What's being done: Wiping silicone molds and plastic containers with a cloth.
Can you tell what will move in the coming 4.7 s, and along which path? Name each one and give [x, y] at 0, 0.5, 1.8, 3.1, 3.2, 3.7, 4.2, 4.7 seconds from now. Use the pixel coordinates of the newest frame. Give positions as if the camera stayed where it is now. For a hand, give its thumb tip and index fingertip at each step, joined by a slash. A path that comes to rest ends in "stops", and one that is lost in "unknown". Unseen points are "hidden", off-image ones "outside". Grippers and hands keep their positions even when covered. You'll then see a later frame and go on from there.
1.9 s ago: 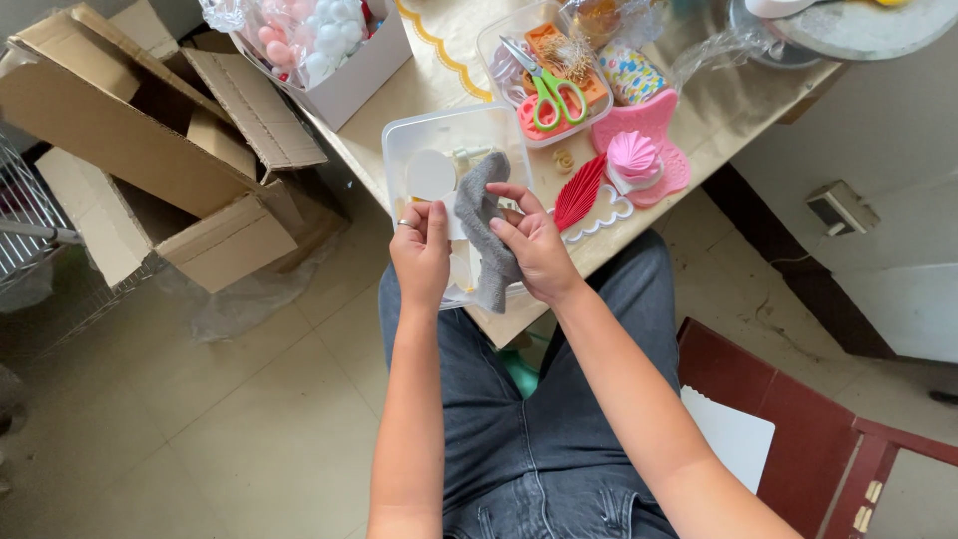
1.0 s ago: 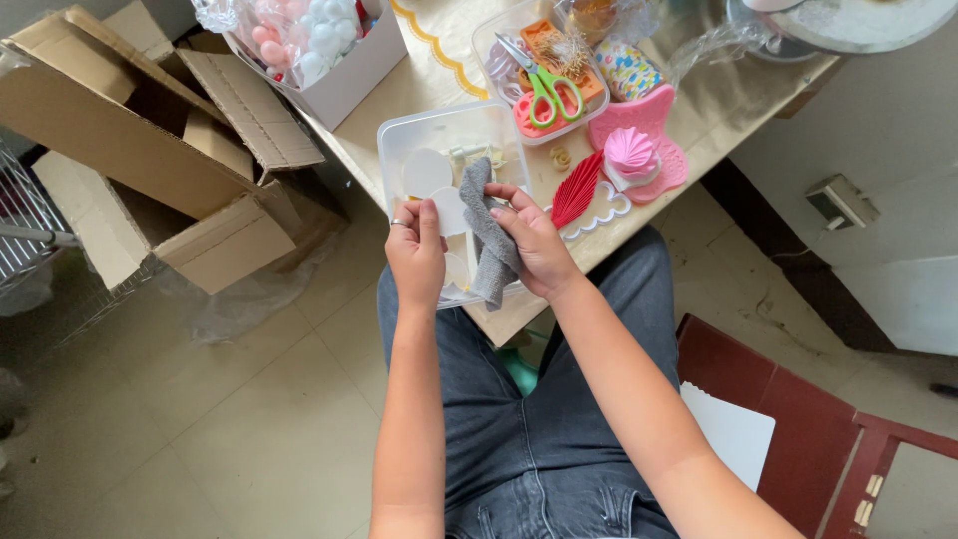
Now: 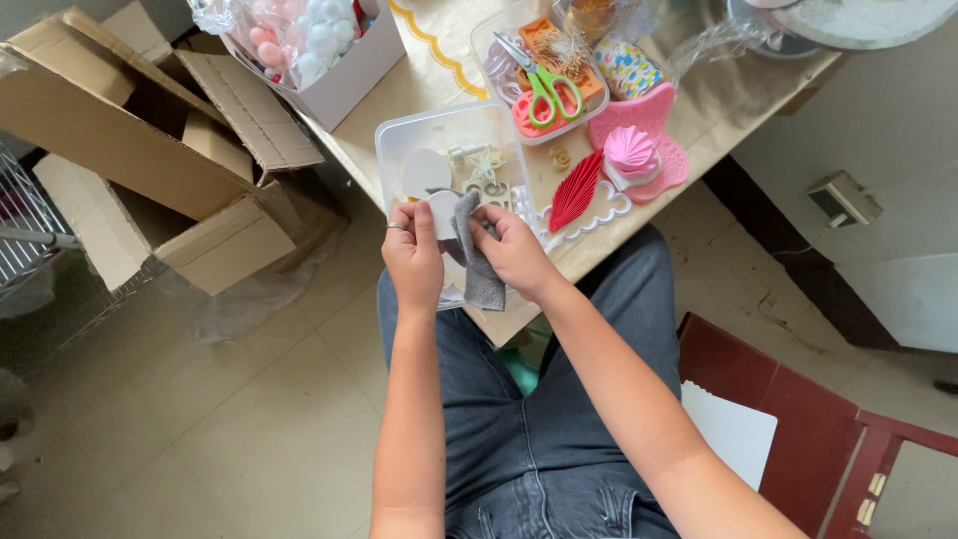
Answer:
gray cloth: [477, 255] [472, 244] [459, 219] [591, 202] [643, 247] [639, 268] [611, 281] [588, 277]
small white silicone mold: [445, 214] [450, 217] [636, 127] [615, 142] stops
left hand: [421, 205]/[430, 218] [427, 205]/[434, 219] [621, 138]/[629, 132] [551, 266]/[567, 232] [579, 291]/[596, 259] [582, 310]/[577, 291] [584, 304]/[580, 292] [562, 314]/[563, 300]
right hand: [465, 224]/[457, 223] [472, 233]/[482, 241] [449, 245]/[459, 248] [502, 272]/[537, 245] [533, 291]/[588, 265] [549, 317]/[603, 289] [539, 321]/[587, 293] [539, 317]/[556, 306]

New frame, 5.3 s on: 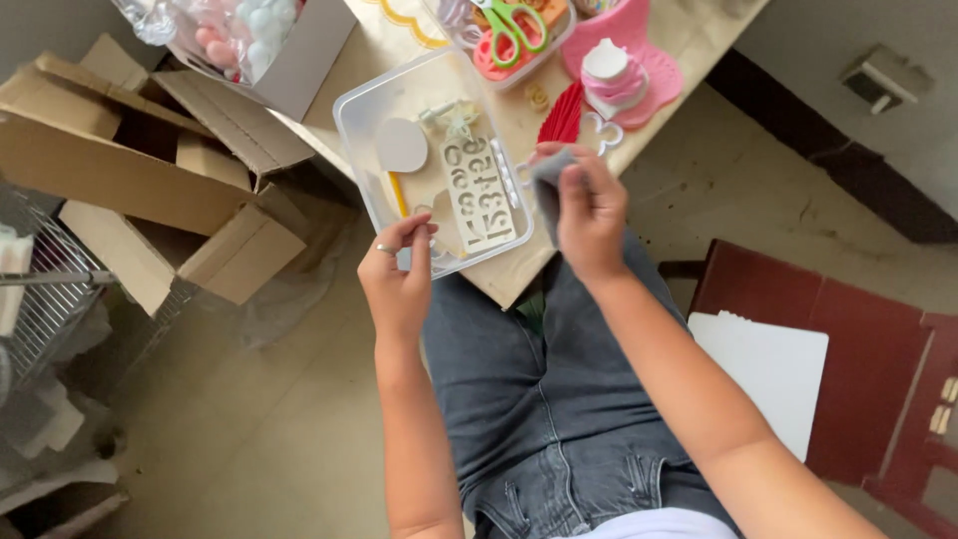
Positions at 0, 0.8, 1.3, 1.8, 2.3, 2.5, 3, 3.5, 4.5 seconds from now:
gray cloth: [551, 183] [491, 177] [455, 176] [442, 201] [481, 226] [490, 219] [463, 239] [451, 232] [481, 206]
large white petal-shaped silicone mold: [400, 145] [404, 192] [407, 224] [413, 215] [418, 211] [425, 209] [417, 211] [425, 219] [447, 219]
left hand: [418, 230]/[421, 214] [406, 158]/[401, 139] [418, 247]/[392, 185] [394, 232]/[404, 180] [406, 218]/[414, 181] [408, 215]/[421, 187] [391, 215]/[413, 187] [399, 218]/[419, 193] [419, 206]/[448, 196]
right hand: [564, 168]/[546, 163] [453, 218]/[452, 182] [456, 200]/[451, 175] [459, 224]/[434, 216] [468, 258]/[418, 242] [466, 247]/[427, 226] [471, 262]/[428, 241] [482, 245]/[448, 232] [501, 233]/[459, 209]

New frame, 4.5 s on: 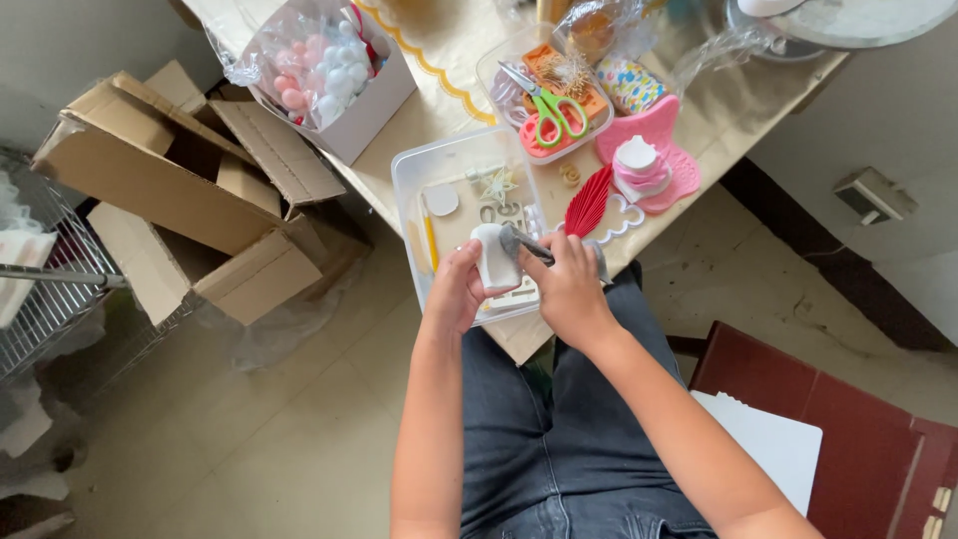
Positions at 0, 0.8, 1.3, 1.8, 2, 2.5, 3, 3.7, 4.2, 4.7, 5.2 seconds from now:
gray cloth: [531, 249] [519, 286] [539, 279] [525, 285] [544, 285] [535, 278] [528, 275] [530, 267] [539, 273] [530, 278] [541, 285]
large white petal-shaped silicone mold: [497, 256] [500, 262] [500, 278] [503, 279] [517, 277] [515, 274] [505, 275] [504, 275] [504, 283] [494, 280] [492, 283]
left hand: [473, 241]/[498, 236] [475, 248]/[489, 246] [480, 249]/[500, 247] [495, 245]/[519, 254] [503, 244]/[513, 255] [506, 240]/[515, 264] [499, 241]/[508, 263] [490, 247]/[496, 257] [495, 258]/[517, 264] [478, 244]/[512, 262] [477, 248]/[511, 267]
right hand: [546, 274]/[512, 248] [501, 324]/[496, 281] [554, 300]/[524, 281] [536, 312]/[499, 286] [556, 311]/[532, 294] [540, 306]/[528, 289] [527, 313]/[520, 281] [527, 290]/[525, 273] [546, 288]/[541, 271] [523, 303]/[502, 272] [544, 302]/[528, 280]

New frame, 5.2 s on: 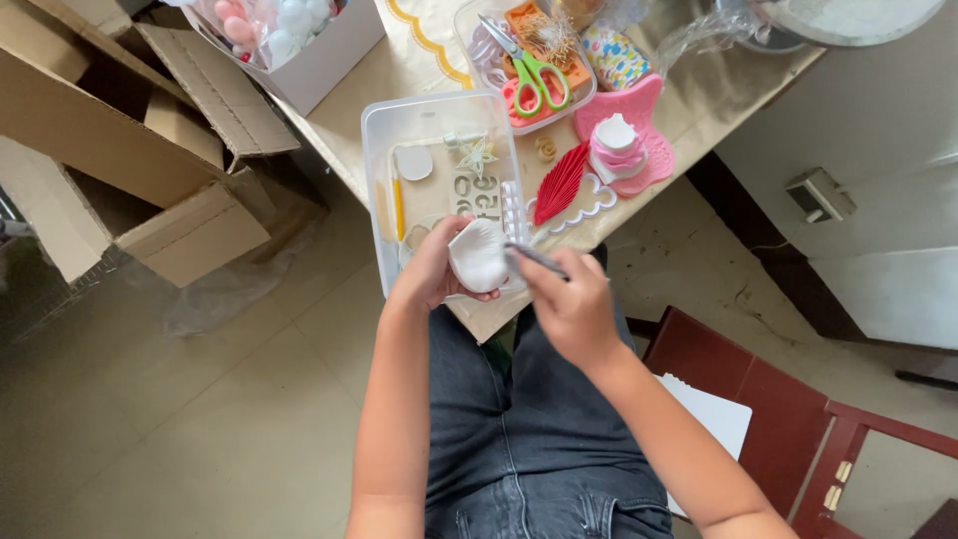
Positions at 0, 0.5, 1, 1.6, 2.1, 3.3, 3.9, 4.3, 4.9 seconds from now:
gray cloth: [534, 260] [564, 273] [491, 237] [535, 242] [503, 249] [525, 227] [524, 240] [505, 239] [520, 236]
right hand: [535, 279]/[522, 254] [549, 298]/[550, 283] [488, 244]/[488, 218] [523, 229]/[526, 228] [485, 255]/[490, 247] [507, 221]/[514, 217] [525, 215]/[531, 218] [502, 243]/[499, 233] [513, 232]/[517, 224]

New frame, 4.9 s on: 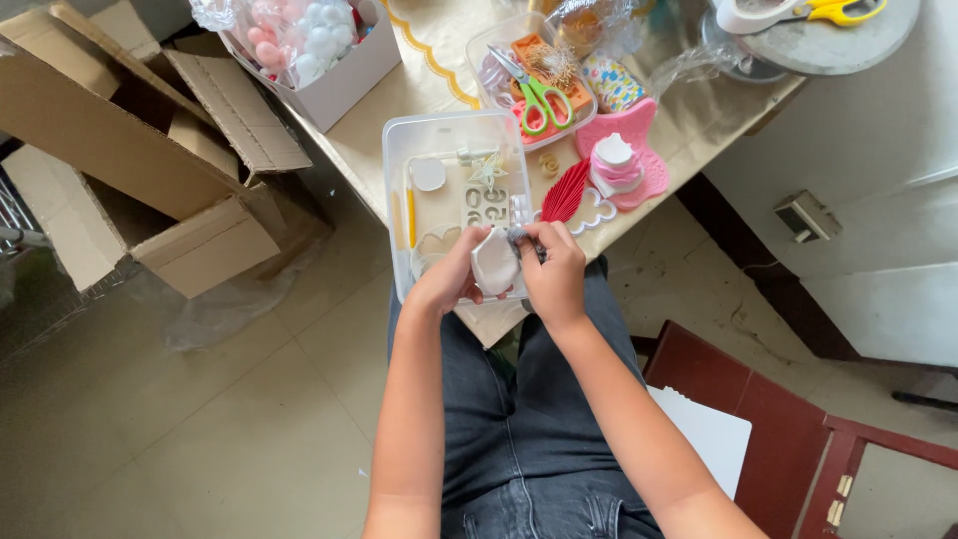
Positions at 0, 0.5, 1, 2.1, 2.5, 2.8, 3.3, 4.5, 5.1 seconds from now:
gray cloth: [527, 243] [533, 247] [494, 254] [524, 325] [536, 329] [532, 321] [504, 336] [472, 231] [473, 230]
large white petal-shaped silicone mold: [494, 262] [487, 263] [485, 263] [475, 236] [479, 238] [486, 231] [456, 235] [451, 249] [458, 255]
left hand: [484, 227]/[506, 257] [474, 228]/[508, 251] [475, 224]/[505, 251] [479, 243]/[462, 211] [482, 244]/[464, 212] [505, 234]/[462, 205] [418, 217]/[436, 196] [427, 218]/[480, 213] [429, 222]/[463, 216]
right hand: [520, 239]/[525, 231] [521, 234]/[526, 232] [494, 253]/[494, 244] [497, 257]/[488, 257] [496, 291]/[495, 275] [499, 275]/[500, 263] [484, 261]/[468, 267] [475, 258]/[472, 233] [477, 247]/[470, 232]

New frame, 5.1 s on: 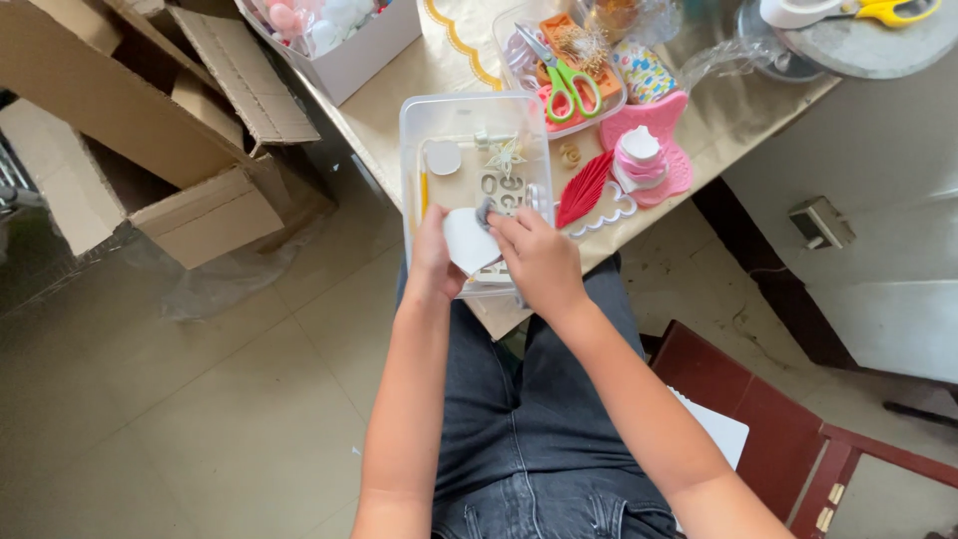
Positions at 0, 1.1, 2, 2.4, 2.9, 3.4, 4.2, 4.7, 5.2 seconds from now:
gray cloth: [489, 216] [501, 217] [498, 215] [467, 253] [520, 168] [502, 203] [531, 243] [526, 316] [488, 251]
left hand: [442, 205]/[477, 200] [443, 197]/[464, 200] [435, 209]/[475, 199] [441, 200]/[493, 179] [440, 198]/[500, 184] [434, 192]/[486, 182] [418, 196]/[492, 183] [404, 193]/[478, 180] [424, 191]/[496, 190]
right hand: [493, 233]/[486, 217] [488, 252]/[494, 212] [500, 208]/[496, 190] [480, 254]/[472, 250] [533, 180]/[530, 165] [478, 208]/[479, 202] [456, 207]/[460, 208] [497, 296]/[503, 306] [472, 211]/[476, 194]

